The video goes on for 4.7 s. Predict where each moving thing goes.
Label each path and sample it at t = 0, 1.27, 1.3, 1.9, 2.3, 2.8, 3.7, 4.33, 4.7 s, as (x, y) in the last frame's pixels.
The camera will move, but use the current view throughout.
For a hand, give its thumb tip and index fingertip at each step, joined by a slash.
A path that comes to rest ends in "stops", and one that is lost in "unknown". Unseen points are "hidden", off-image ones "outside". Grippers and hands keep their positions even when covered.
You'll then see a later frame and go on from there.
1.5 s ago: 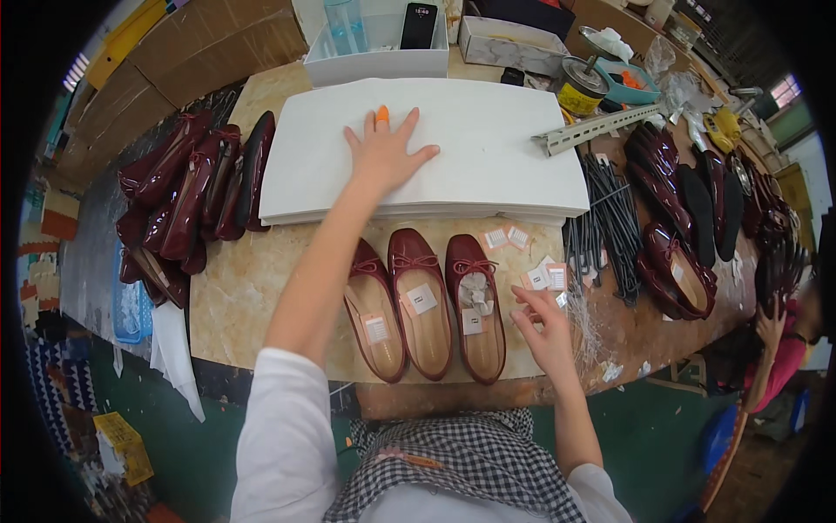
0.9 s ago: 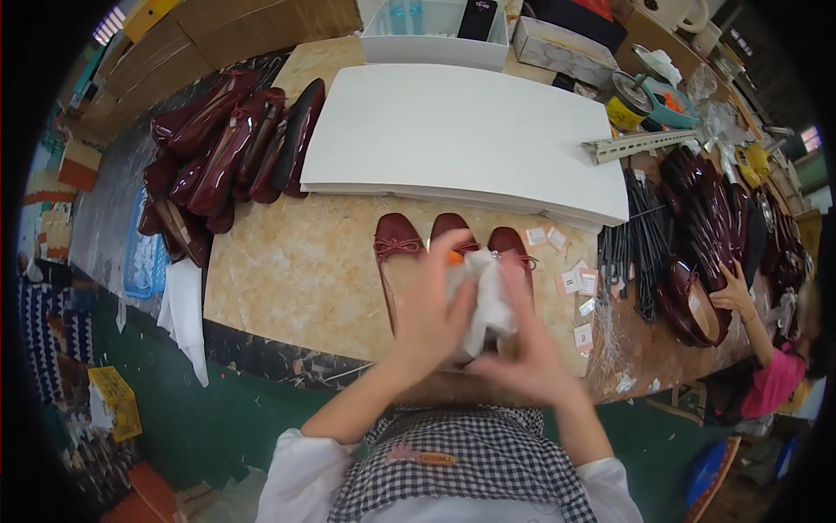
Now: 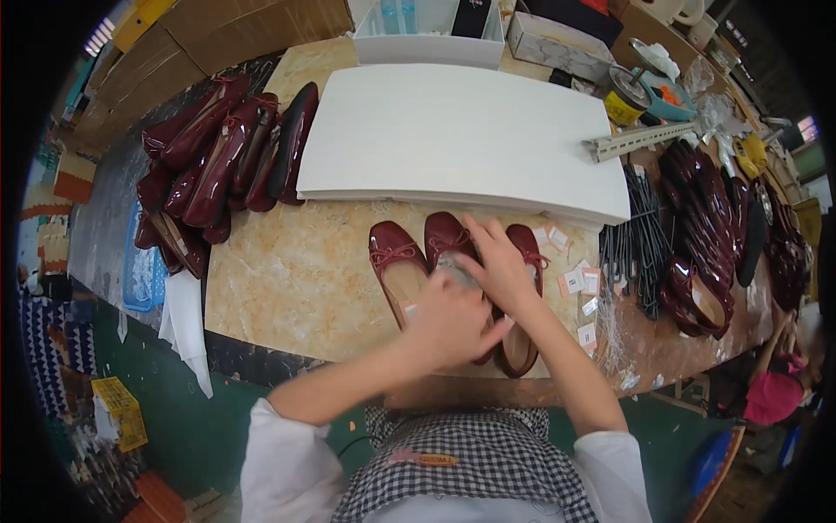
burgundy ballet flat: (398, 272) (398, 272) (396, 269) (428, 301) (428, 301) (384, 292) (435, 280) (331, 294) (331, 294)
burgundy ballet flat: (451, 261) (463, 278) (463, 278) (463, 278) (463, 278) (463, 278) (463, 278) (463, 278) (460, 294)
white tissue paper: hidden (400, 285) (400, 282) (418, 282) (418, 282) (380, 276) (435, 269) (335, 282) (335, 282)
black plastic stick: hidden hidden hidden hidden hidden hidden (462, 286) (321, 303) (321, 303)
left hand: (504, 309)/(476, 302) (450, 351)/(442, 328) (453, 355)/(445, 333) (406, 335)/(407, 299) (464, 379)/(522, 326) (364, 307)/(358, 284) (410, 327)/(420, 277) (430, 305)/(411, 272) (420, 296)/(463, 294)
right hand: (469, 259)/(472, 220) (407, 281)/(403, 269) (401, 279)/(396, 268) (445, 271)/(432, 229) (494, 399)/(453, 364) (638, 260)/(644, 253) (473, 322)/(477, 291) (622, 262)/(631, 264) (591, 300)/(597, 284)

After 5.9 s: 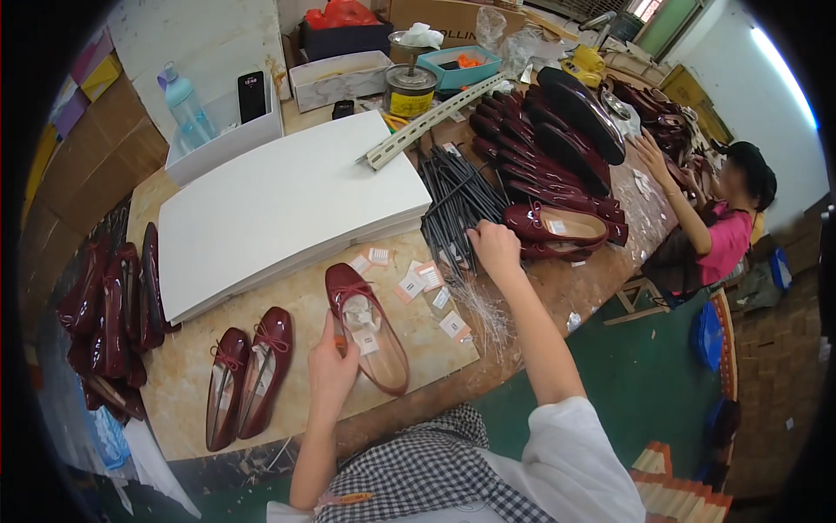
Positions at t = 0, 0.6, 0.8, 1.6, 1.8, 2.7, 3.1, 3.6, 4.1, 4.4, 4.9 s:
burgundy ballet flat: (226, 388) (226, 388) (226, 388) (214, 396) (157, 302) (85, 298) stops
burgundy ballet flat: (265, 373) (265, 373) (265, 373) (271, 359) (195, 292) (110, 276) stops
burgundy ballet flat: (366, 328) (299, 325) (292, 331) (294, 383) (224, 302) (141, 275) stops
burgundy ballet flat: hidden hidden hidden hidden hidden hidden (380, 289) (290, 370) (271, 372) stops
burgundy ballet flat: hidden hidden hidden hidden hidden hidden (396, 255) (304, 396) (287, 337) stops
burgundy ballet flat: hidden hidden hidden hidden hidden (582, 129) (417, 220) (325, 320) (370, 329) (355, 279) (355, 279)
white tissue paper: hidden hidden hidden hidden hidden hidden hidden (259, 215) (272, 205) (368, 344) (394, 315)
black plastic stick: (257, 382) (257, 382) (257, 382) (268, 367) hidden hidden hidden hidden hidden hidden hidden
black plastic stick: hidden (322, 328) (314, 322) (296, 385) hidden hidden hidden hidden hidden hidden hidden
left hand: (352, 345)/(333, 316) (302, 351)/(298, 321) (300, 359)/(297, 324) (282, 393)/(262, 367) (188, 349)/(180, 322) (261, 330)/(253, 296) (410, 321)/(399, 287) (284, 371)/(265, 360) (271, 204)/(256, 177) (409, 398)/(405, 388) (363, 333)/(359, 310)
right hand: (475, 231)/(488, 235) (359, 366)/(346, 344) (348, 355)/(337, 339) (365, 360)/(352, 341) (415, 339)/(405, 320) (591, 170)/(617, 140) (452, 326)/(485, 284) (341, 370)/(341, 354) (404, 374)/(394, 349) (422, 323)/(409, 305) (395, 348)/(395, 300)

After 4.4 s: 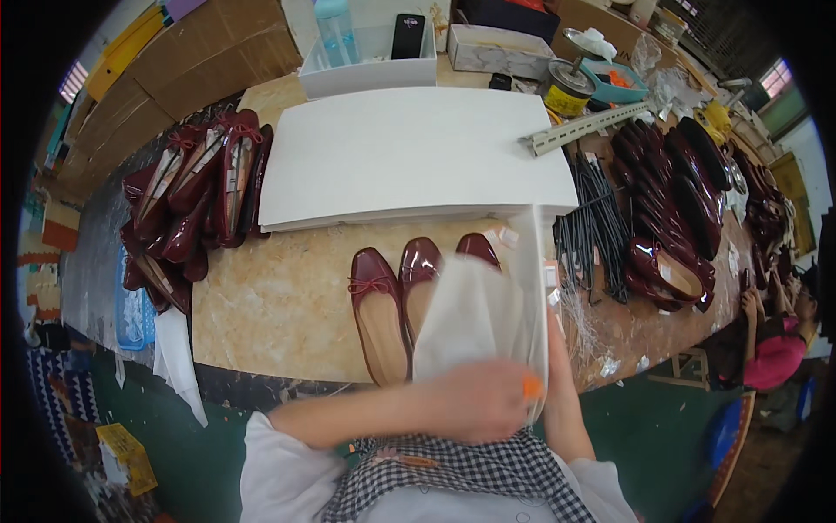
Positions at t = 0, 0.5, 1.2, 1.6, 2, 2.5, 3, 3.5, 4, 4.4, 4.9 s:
burgundy ballet flat: (379, 316) (379, 316) (379, 316) (379, 316) (379, 316) (379, 316) (379, 316) (379, 316) (379, 316) (363, 299) (374, 320)
burgundy ballet flat: (478, 251) (478, 251) (477, 292) (476, 285) stops
white tissue paper: (481, 320) (511, 299) (475, 277) (477, 269) stops
white tissue paper: hidden hidden (421, 156) (416, 160) (444, 336) (418, 289) (418, 285) stops
white tissue paper: hidden hidden hidden hidden hidden (411, 150) (411, 150) (478, 300) (391, 319) (363, 304) (359, 301)
left hand: (501, 384)/(501, 373) (473, 307)/(473, 282) (513, 358)/(489, 350) (450, 222)/(443, 210) (425, 307)/(422, 289) (474, 377)/(458, 370) (470, 260)/(444, 248) (495, 384)/(492, 375) (360, 306)/(362, 278) (434, 374)/(424, 374) (358, 349)/(346, 329)
right hand: (532, 316)/(520, 294) (496, 331)/(509, 284) (480, 271)/(490, 236) (528, 299)/(533, 267) (449, 341)/(445, 287) (433, 301)/(420, 283) (432, 281)/(433, 247) (519, 293)/(507, 272) (405, 324)/(385, 283) (372, 313)/(370, 299) (537, 255)/(539, 242)

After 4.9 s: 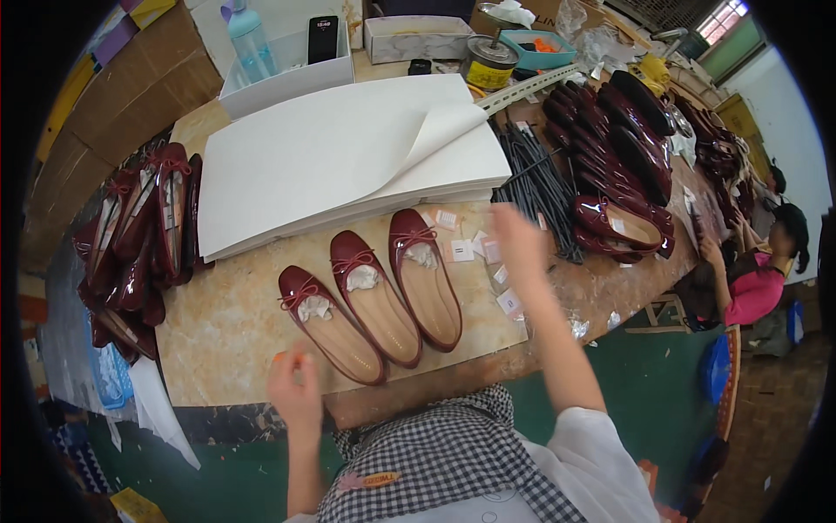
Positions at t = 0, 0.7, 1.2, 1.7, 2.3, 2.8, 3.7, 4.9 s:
burgundy ballet flat: (332, 326) (320, 279) (335, 296) (269, 316) (253, 337) stops
burgundy ballet flat: (375, 298) (375, 298) (375, 298) (375, 298) (360, 297) (344, 300) (293, 326) (293, 326)
burgundy ballet flat: (426, 280) (426, 280) (426, 280) (426, 280) (426, 280) (426, 280) (419, 300) (360, 296)
white tissue paper: (419, 255) (419, 255) (419, 255) (419, 255) (419, 255) (419, 255) (426, 269) (352, 266)
white tissue paper: (313, 309) (319, 252) (329, 266) (277, 312) hidden hidden hidden hidden
black plastic stick: hidden (377, 285) (362, 274) (306, 311) (250, 350) stops
black plastic stick: hidden hidden hidden hidden (423, 290) (369, 283) (295, 341) (295, 341)
left hand: (321, 357)/(306, 339) (310, 309)/(322, 286) (317, 332)/(327, 303) (290, 335)/(265, 316) (346, 319)/(378, 306) (338, 336)/(351, 297) (389, 311)/(418, 307) (356, 334)/(355, 293)
right hand: (486, 233)/(486, 219) (410, 339)/(394, 305) (370, 318)/(364, 293) (541, 235)/(546, 234) (454, 319)/(446, 289) (381, 323)/(379, 296) (539, 233)/(546, 232) (393, 318)/(391, 293)

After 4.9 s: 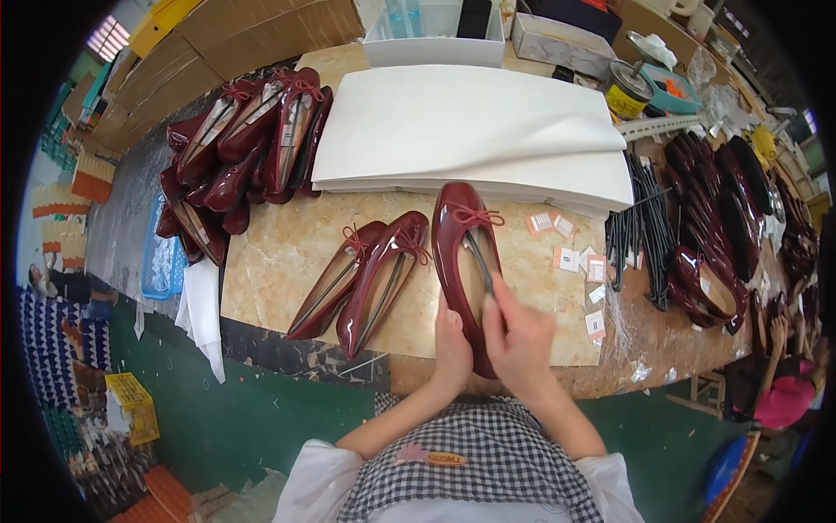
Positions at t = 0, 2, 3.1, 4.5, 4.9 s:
burgundy ballet flat: (468, 272) hidden (289, 137) stops
burgundy ballet flat: hidden (613, 277) (513, 284) stops
white tissue paper: hidden (471, 130) (471, 130) (557, 286) (509, 283)
left hand: (449, 308)/(453, 269) (522, 315)/(511, 286) (436, 155)/(424, 111) (531, 348)/(521, 340) (530, 376)/(519, 371)
right hand: (490, 302)/(495, 278) (601, 330)/(605, 302) (500, 342)/(500, 322) (541, 311)/(545, 277) (515, 291)/(520, 259)

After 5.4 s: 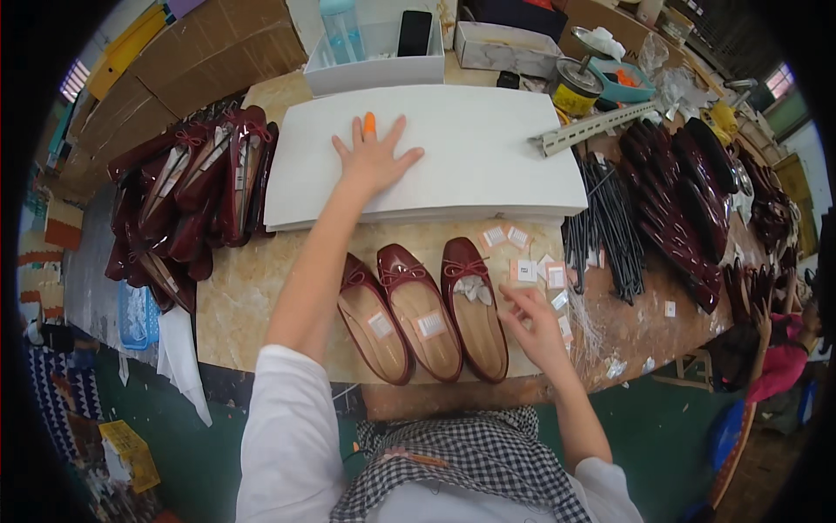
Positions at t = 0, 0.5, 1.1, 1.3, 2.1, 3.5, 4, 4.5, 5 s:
burgundy ballet flat: (375, 323) (375, 323) (375, 323) (375, 323) (375, 323) (378, 309) (420, 289) (402, 269) (404, 295)
burgundy ballet flat: (421, 312) (421, 312) (408, 286) (413, 299) (448, 341) (448, 341) (448, 341) (448, 341) hidden
white tissue paper: (425, 150) (490, 371) (409, 285) (415, 290) (410, 286) hidden hidden hidden hidden
white tissue paper: hidden (421, 147) (421, 147) (421, 147) (530, 292) (375, 293) (415, 260) (408, 244) (398, 254)
black plastic stick: hidden hidden hidden hidden hidden hidden hidden (437, 284) (413, 295)
left hand: (414, 154)/(399, 120) (476, 341)/(473, 323) (478, 369)/(461, 342) (475, 365)/(456, 339) (506, 399)/(501, 387) (376, 339)/(358, 300) (400, 311)/(435, 300) (386, 294)/(395, 268) (372, 318)/(402, 302)
right hand: (503, 314)/(505, 284) (482, 333)/(476, 288) (423, 295)/(409, 273) (419, 292)/(414, 253) (522, 310)/(504, 291) (395, 283)/(396, 232) (601, 268)/(603, 273) (461, 335)/(450, 306) (427, 333)/(422, 310)

